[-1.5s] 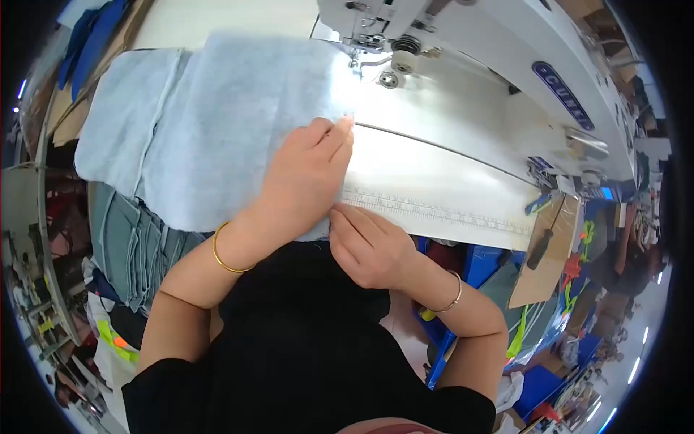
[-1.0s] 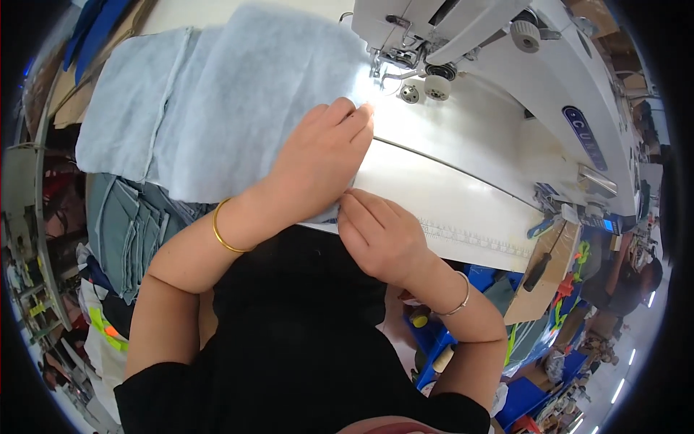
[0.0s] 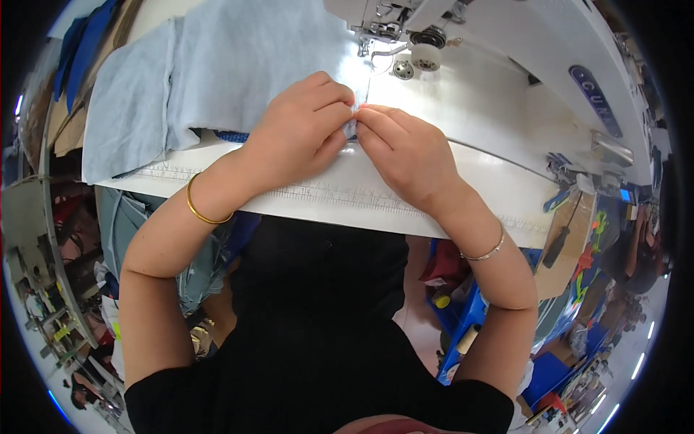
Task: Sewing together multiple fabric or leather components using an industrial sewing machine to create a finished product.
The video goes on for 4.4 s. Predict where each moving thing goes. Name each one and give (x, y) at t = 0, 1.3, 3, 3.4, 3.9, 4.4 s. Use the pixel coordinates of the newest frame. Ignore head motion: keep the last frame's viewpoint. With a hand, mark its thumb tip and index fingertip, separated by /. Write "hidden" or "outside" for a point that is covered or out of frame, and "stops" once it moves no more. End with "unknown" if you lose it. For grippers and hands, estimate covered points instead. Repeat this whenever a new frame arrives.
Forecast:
green and blue mesh panel with fleece backing: (239, 76) (250, 68) (233, 64) (245, 55) (236, 66) (238, 66)
left hand: (333, 128)/(349, 113) (331, 144)/(341, 132) (324, 126)/(334, 119) (340, 136)/(352, 126) (339, 148)/(348, 139) (330, 152)/(346, 141)
right hand: (364, 139)/(364, 128) (367, 159)/(364, 146) (345, 141)/(349, 141) (364, 151)/(367, 145) (374, 156)/(365, 136) (374, 162)/(366, 144)

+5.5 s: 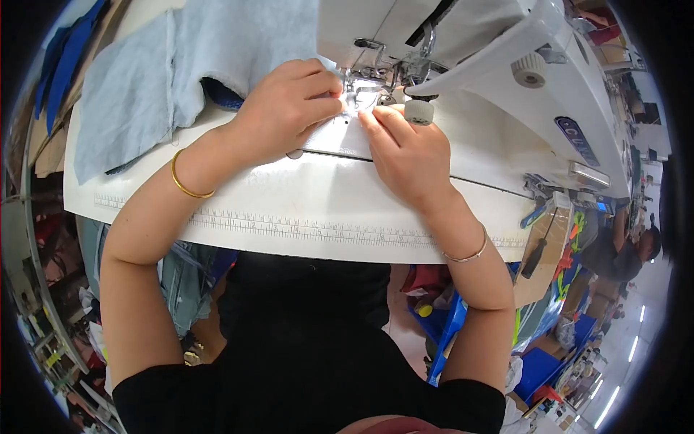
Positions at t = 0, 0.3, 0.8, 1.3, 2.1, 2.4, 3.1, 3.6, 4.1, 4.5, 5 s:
green and blue mesh panel with fleece backing: (211, 54) (208, 53) (222, 27) (168, 41) (208, 93) (203, 127) (259, 171) (288, 430) (241, 180) (246, 200) (257, 199)
left hand: (330, 114)/(334, 108) (324, 116)/(330, 109) (322, 90)/(330, 85) (306, 82)/(317, 76) (136, 70)/(153, 56) (95, 125)/(103, 102) (127, 218)/(126, 178) unknown
right hand: (367, 129)/(361, 117) (374, 126)/(352, 113) (374, 124)/(359, 102) (345, 115)/(348, 106) (215, 166)/(275, 83) (263, 176)/(286, 121) (443, 196)/(448, 193) (554, 308)/(563, 313) (394, 116)/(389, 102) (358, 147)/(362, 115) (369, 146)/(363, 104)

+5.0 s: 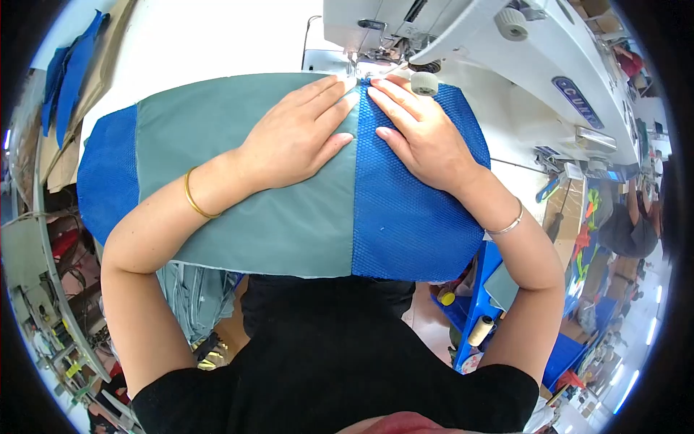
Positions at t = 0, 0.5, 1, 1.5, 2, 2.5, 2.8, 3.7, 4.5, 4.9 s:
green and blue mesh panel with fleece backing: (276, 190) (280, 190) (281, 190) (282, 188) (286, 178) (285, 149) (285, 152) (275, 147) (272, 112) (266, 93)
right hand: (382, 131)/(372, 91) (384, 128)/(374, 86) (384, 125)/(375, 84) (378, 123)/(376, 91) (376, 120)/(381, 96) (340, 271)/(338, 221) (362, 242)/(364, 211) (358, 253)/(356, 225) (368, 213)/(365, 185) (371, 184)/(366, 160)

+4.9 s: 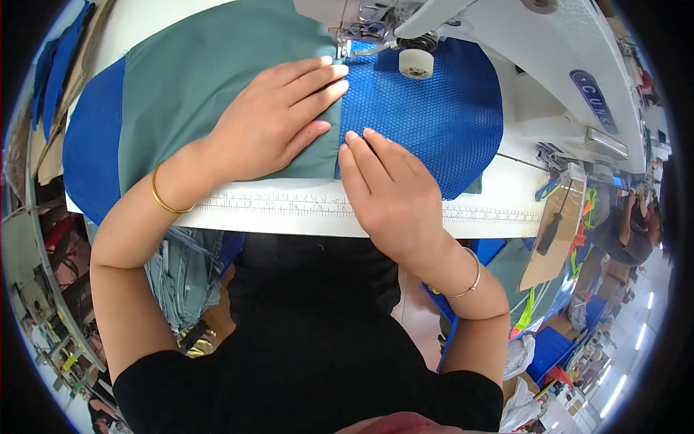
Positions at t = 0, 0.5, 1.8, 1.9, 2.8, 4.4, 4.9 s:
green and blue mesh panel with fleece backing: (244, 76) (236, 63) (216, 63) (218, 58) (218, 35) (169, 23) (184, 26)
left hand: (319, 121)/(345, 85) (320, 110)/(345, 78) (314, 98)/(341, 77) (306, 103)/(337, 90) (307, 74)/(327, 68) (257, 10)/outside outside
right hand: (357, 175)/(352, 149) (358, 152)/(352, 122) (367, 120)/(359, 95) (370, 123)/(358, 99) (381, 101)/(359, 78) (369, 175)/(380, 161) (354, 180)/(368, 162)

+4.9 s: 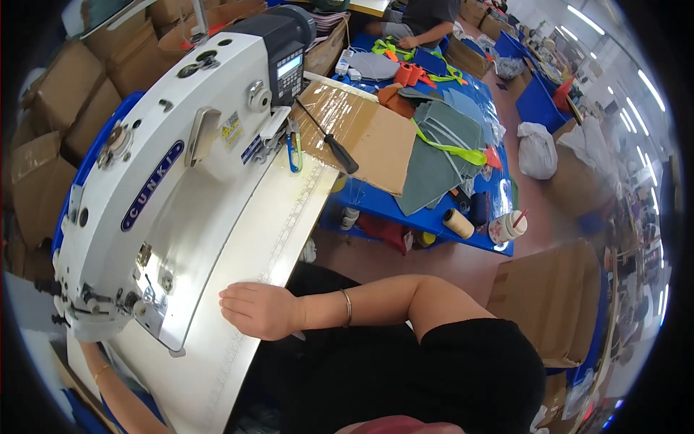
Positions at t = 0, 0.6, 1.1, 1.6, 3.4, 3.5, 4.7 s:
square green fabric piece: (429, 176) (429, 176) (429, 176) (417, 181) (203, 414) (201, 414) (190, 384)
left hand: (60, 334)/(57, 318) (121, 307)/(114, 299) (118, 320)/(106, 322) (135, 338)/(122, 333) (184, 419)/(183, 403) (183, 423)/(182, 410) (206, 379)/(189, 381)
right hand: (227, 338)/(215, 326) (232, 320)/(224, 310) (369, 236)/(366, 223) (399, 224)/(400, 217) (272, 368)/(262, 375) (266, 367)/(253, 370) (234, 344)/(219, 343)

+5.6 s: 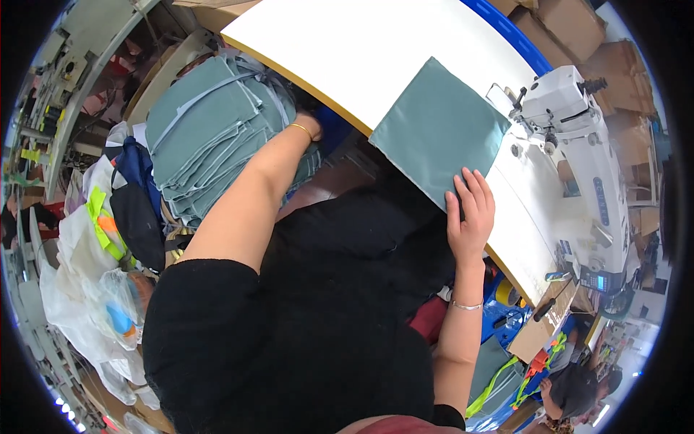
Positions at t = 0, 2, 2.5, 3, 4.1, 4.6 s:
left hand: (312, 135)/(313, 127) (47, 287)/(273, 299) (58, 302)/(280, 307) (62, 218)/(288, 281) outside outside
right hand: (450, 194)/(457, 180) (443, 203)/(453, 187) (444, 201)/(453, 186) (443, 202)/(453, 186) (435, 204)/(449, 188) (424, 191)/(439, 178)

